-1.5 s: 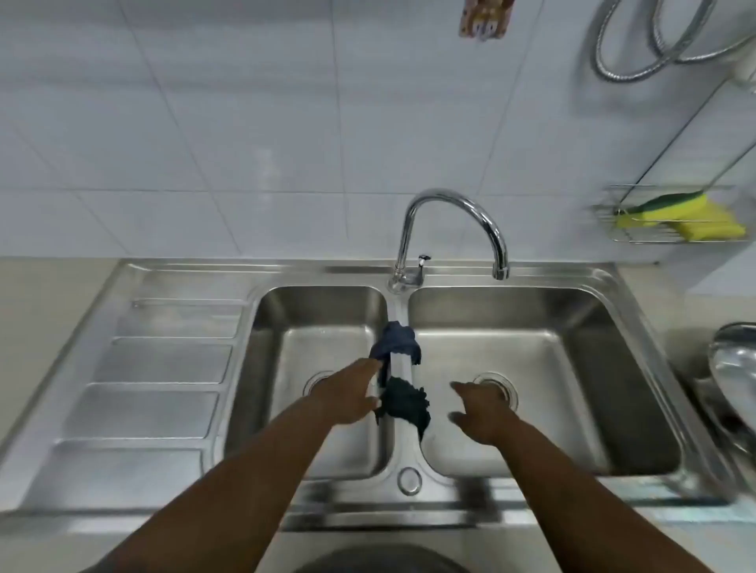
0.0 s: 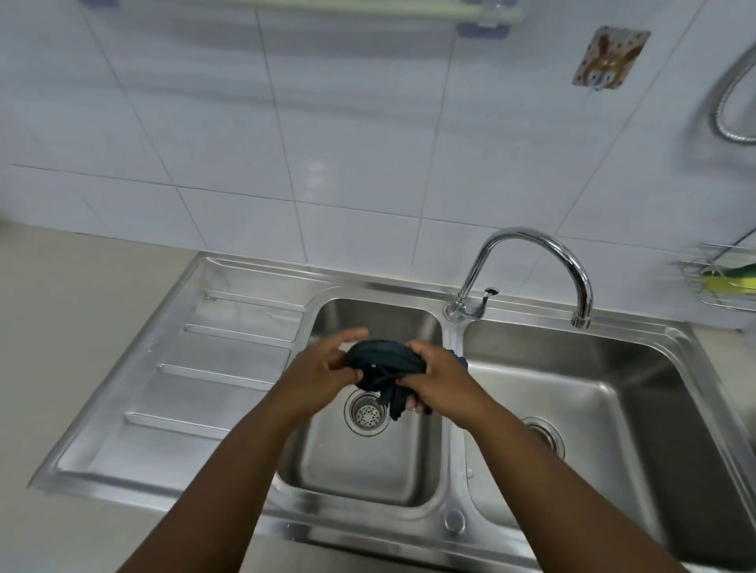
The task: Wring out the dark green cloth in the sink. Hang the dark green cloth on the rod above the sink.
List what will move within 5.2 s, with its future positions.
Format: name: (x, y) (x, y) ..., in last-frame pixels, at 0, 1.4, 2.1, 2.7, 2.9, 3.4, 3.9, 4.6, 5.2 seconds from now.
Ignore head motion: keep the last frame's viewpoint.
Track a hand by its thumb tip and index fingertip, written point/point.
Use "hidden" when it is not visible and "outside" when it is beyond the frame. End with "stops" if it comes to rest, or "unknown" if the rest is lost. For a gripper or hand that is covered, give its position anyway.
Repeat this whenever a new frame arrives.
dark green cloth: (384, 366) (380, 441) (383, 416) (384, 424) (383, 422) (387, 391) (387, 402) (381, 324) (385, 361)
left hand: (361, 377)/(370, 332) (372, 469)/(364, 461) (374, 417)/(367, 411) (374, 445)/(372, 447) (380, 450)/(379, 445) (369, 389)/(375, 382) (335, 391)/(346, 385) (339, 308)/(343, 294) (283, 292)/(290, 284)
right hand: (400, 378)/(390, 364) (386, 457)/(392, 447) (366, 446)/(377, 438) (406, 454)/(402, 438) (399, 442)/(398, 429) (383, 410)/(385, 378) (422, 367)/(427, 377) (478, 255)/(471, 253) (504, 264)/(495, 269)

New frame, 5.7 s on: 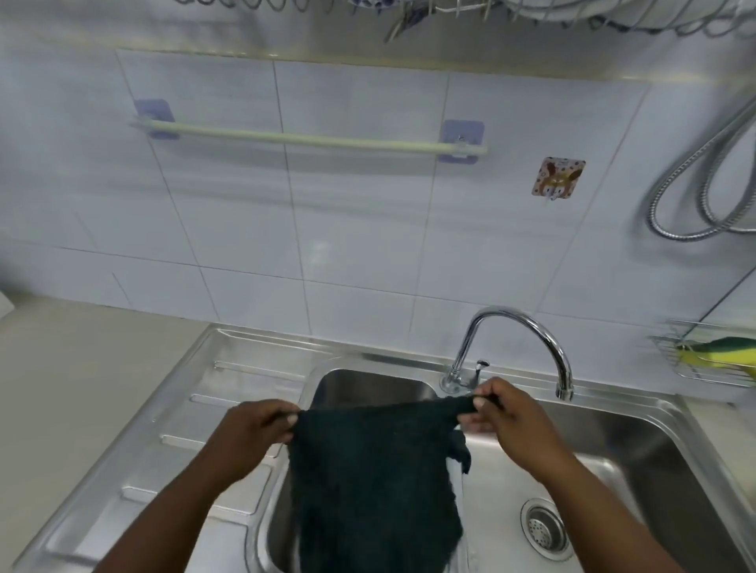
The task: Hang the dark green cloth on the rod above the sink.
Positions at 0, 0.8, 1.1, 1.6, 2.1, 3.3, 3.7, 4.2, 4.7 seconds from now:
dark green cloth: (374, 487) (363, 424) (337, 312) (291, 143) (285, 194) (285, 186) (260, 179) (248, 173) (248, 173)
left hand: (293, 420)/(305, 423) (267, 379)/(282, 378) (215, 260)/(232, 256) (197, 86)/(194, 52) (213, 111)/(204, 111) (207, 150)/(197, 125) (187, 148)/(171, 118) (256, 193)/(236, 154) (408, 404)/(395, 370)
right hand: (481, 401)/(473, 405) (458, 387)/(450, 384) (433, 257)/(423, 255) (327, 131)/(344, 70) (324, 126)/(341, 103) (317, 155)/(336, 146) (297, 160)/(309, 142) (371, 197)/(391, 152) (480, 429)/(483, 416)

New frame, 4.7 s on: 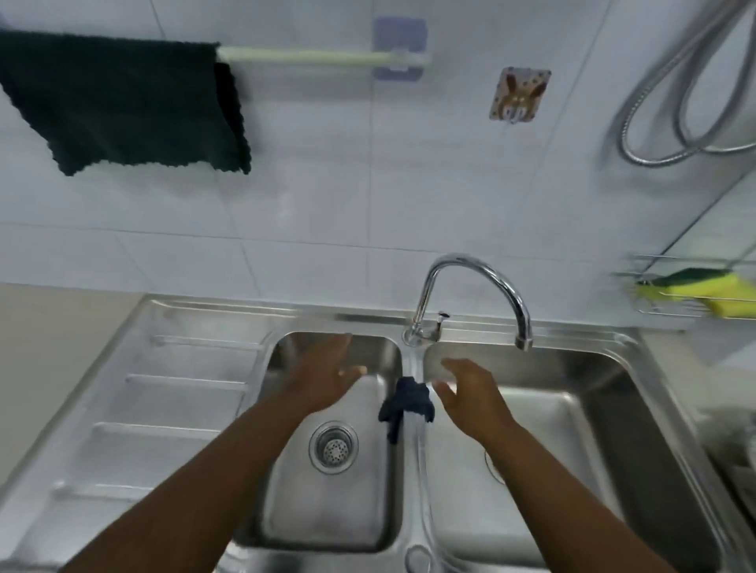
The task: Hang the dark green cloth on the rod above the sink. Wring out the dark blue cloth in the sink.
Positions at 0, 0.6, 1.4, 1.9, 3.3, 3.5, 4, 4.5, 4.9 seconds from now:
dark blue cloth: (406, 403) (413, 407) (356, 397) (336, 403) (350, 459) (352, 459) (359, 459) (344, 462) (341, 462)
left hand: (362, 367)/(348, 332) (415, 432)/(404, 387) (350, 383)/(349, 351) (325, 370)/(325, 357) (341, 457)/(334, 452) (344, 495)/(337, 497) (339, 476)/(358, 442) (326, 463)/(321, 458) (339, 494)/(336, 492)
right hand: (438, 386)/(442, 372) (434, 412)/(424, 401) (374, 381)/(364, 377) (319, 422)/(321, 376) (355, 479)/(355, 469) (364, 500)/(360, 470) (338, 490)/(341, 487) (340, 483)/(345, 478) (374, 502)/(370, 483)

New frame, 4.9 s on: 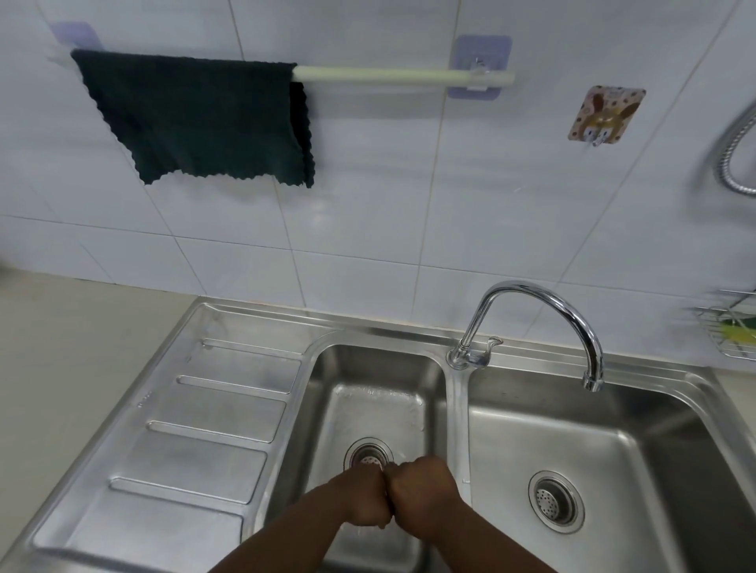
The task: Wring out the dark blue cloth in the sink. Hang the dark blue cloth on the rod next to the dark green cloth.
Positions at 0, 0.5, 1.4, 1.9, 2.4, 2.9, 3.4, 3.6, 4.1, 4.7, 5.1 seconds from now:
dark blue cloth: (384, 490) (381, 491) (393, 454) (413, 446) (395, 460) (405, 394) (366, 350) (395, 476) (380, 391) (381, 475) (374, 359)
left hand: (380, 523)/(377, 520) (379, 523)/(385, 491) (345, 418)/(351, 424) (361, 408)/(359, 413) (307, 385)/(319, 382) (298, 425)/(316, 425) (218, 352)/(238, 339) (272, 447)/(288, 455) (255, 358)/(268, 357) (270, 444)/(278, 446) (240, 312)/(253, 316)
right hand: (417, 537)/(414, 516) (384, 513)/(372, 465) (436, 421)/(436, 426) (432, 411)/(442, 420) (461, 441)/(476, 453) (478, 449)/(474, 461) (505, 344)/(488, 318) (474, 451)/(467, 462) (506, 380)/(485, 384) (485, 449)/(480, 461) (496, 321)/(480, 317)

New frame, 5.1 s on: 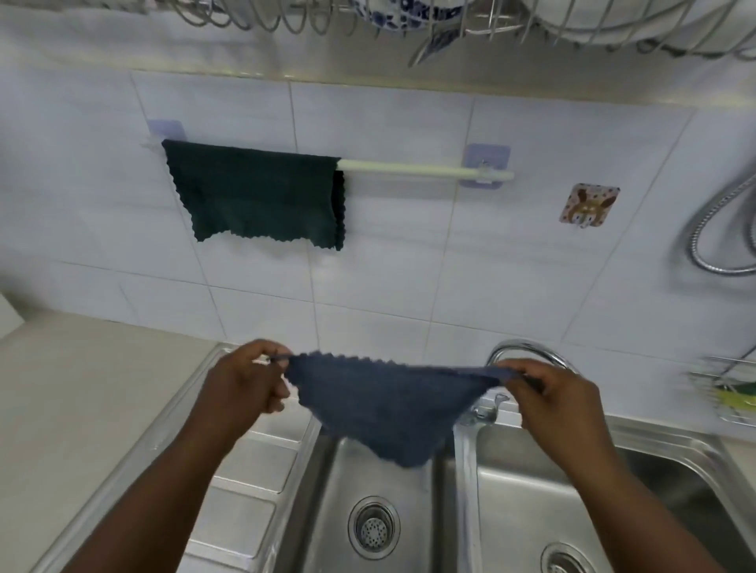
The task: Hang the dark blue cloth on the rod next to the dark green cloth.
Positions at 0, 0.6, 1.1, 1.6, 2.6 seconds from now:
dark blue cloth: (396, 404) (380, 182) (377, 213) (378, 205) (376, 200)
left hand: (279, 357)/(291, 360) (278, 111)/(286, 104) (311, 146)/(301, 140) (321, 140)/(310, 150) (294, 142)/(297, 150)
right hand: (504, 374)/(490, 370) (465, 144)/(471, 111) (462, 167)/(468, 144) (473, 134)/(467, 130) (449, 180)/(460, 157)

